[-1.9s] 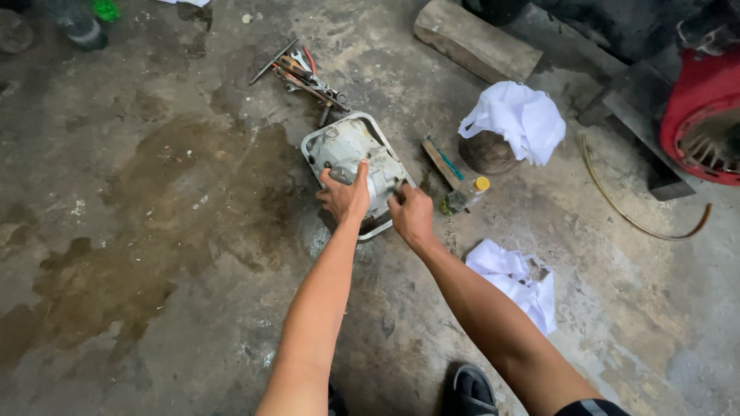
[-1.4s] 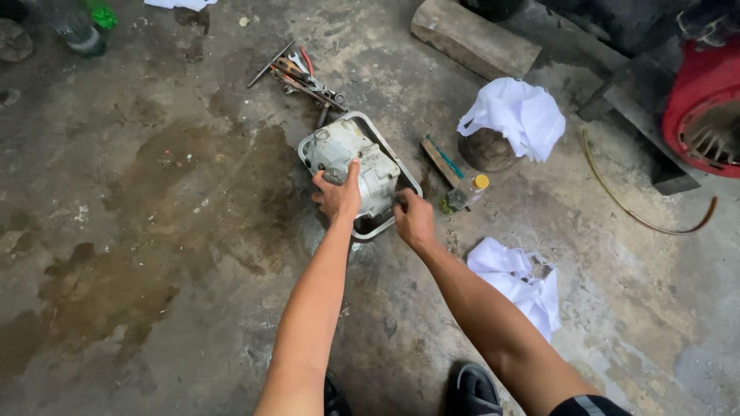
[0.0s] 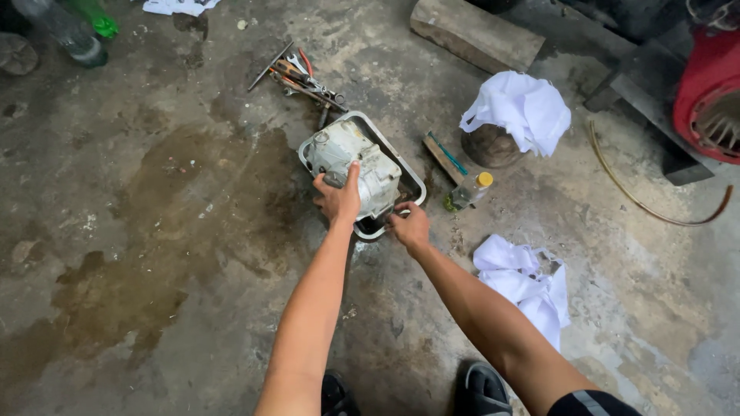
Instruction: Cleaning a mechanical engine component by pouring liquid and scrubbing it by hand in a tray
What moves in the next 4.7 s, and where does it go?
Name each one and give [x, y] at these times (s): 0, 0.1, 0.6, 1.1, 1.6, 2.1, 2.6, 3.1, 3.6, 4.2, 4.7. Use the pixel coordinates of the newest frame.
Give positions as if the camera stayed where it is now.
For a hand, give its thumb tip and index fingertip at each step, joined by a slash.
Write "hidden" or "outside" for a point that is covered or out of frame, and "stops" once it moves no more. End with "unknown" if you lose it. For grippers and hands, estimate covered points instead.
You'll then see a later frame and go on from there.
silver engine cover: [353, 168] [353, 167] [353, 167] [354, 175] [360, 177] [378, 186] [373, 184] [368, 178] [360, 165] stops
rectangular metal tray: [362, 176] [362, 176] [362, 176] [363, 176] [372, 183] [376, 185] [373, 185] [371, 183] [370, 183] [362, 191] [361, 189]
small dark scrubbing pad: [399, 214] [401, 208] [387, 214] [395, 226] [426, 211] [425, 205] [385, 203] [424, 188] [412, 179] [397, 187] [405, 177]
left hand: [359, 164]/[325, 176] [359, 164]/[325, 176] [360, 165]/[323, 177] [356, 175]/[321, 178] [349, 180]/[331, 154] [380, 194]/[370, 156] [373, 189]/[363, 154] [362, 183]/[354, 147] [391, 189]/[374, 148] [363, 189]/[382, 145] [374, 193]/[392, 153]
right hand: [386, 218]/[391, 210] [393, 205]/[399, 200] [376, 218]/[383, 211] [387, 235]/[391, 225] [416, 215]/[421, 206] [421, 208]/[426, 198] [385, 205]/[384, 196] [431, 185]/[428, 186] [410, 177]/[415, 174] [400, 192]/[394, 186] [404, 179]/[402, 175]

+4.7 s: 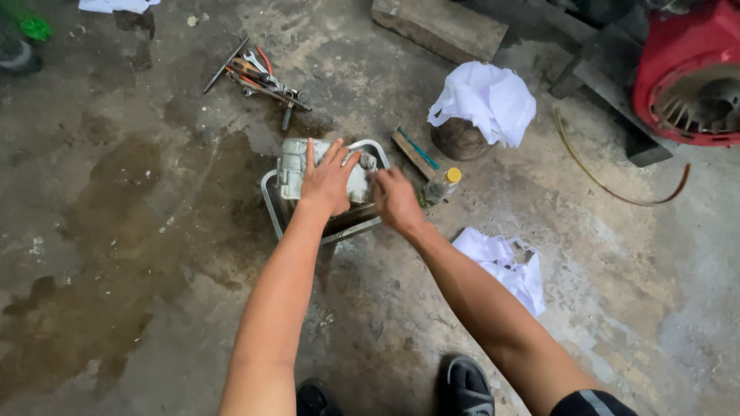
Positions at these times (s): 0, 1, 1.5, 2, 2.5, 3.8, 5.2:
small dark scrubbing pad: [372, 180] [377, 179] [379, 177] [378, 177] [367, 179] [366, 179] [375, 197]
left hand: [343, 197]/[357, 155] [340, 199]/[350, 157] [338, 199]/[351, 159] [333, 202]/[350, 164] [327, 200]/[350, 166] [328, 204]/[349, 167] [350, 214]/[367, 165]
right hand: [372, 182]/[369, 178] [374, 190]/[378, 187] [377, 187]/[381, 186] [379, 188]/[375, 184] [370, 188]/[366, 185] [368, 186]/[363, 182] [374, 199]/[370, 194]

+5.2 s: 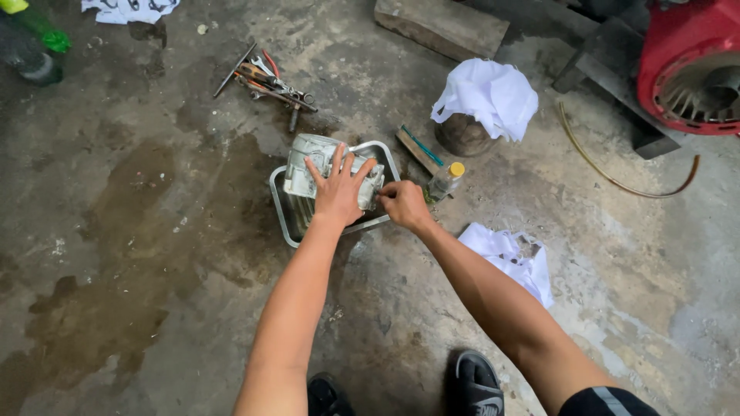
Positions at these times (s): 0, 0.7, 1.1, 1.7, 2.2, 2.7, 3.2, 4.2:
small dark scrubbing pad: [380, 194] [382, 196] [387, 191] [381, 202] [396, 193] [387, 198] [387, 209] [397, 191]
right hand: [379, 197]/[375, 192] [383, 198]/[380, 190] [385, 194]/[383, 187] [378, 205]/[382, 200] [393, 191]/[395, 189] [384, 199]/[384, 194] [384, 215]/[387, 209] [393, 194]/[393, 184]

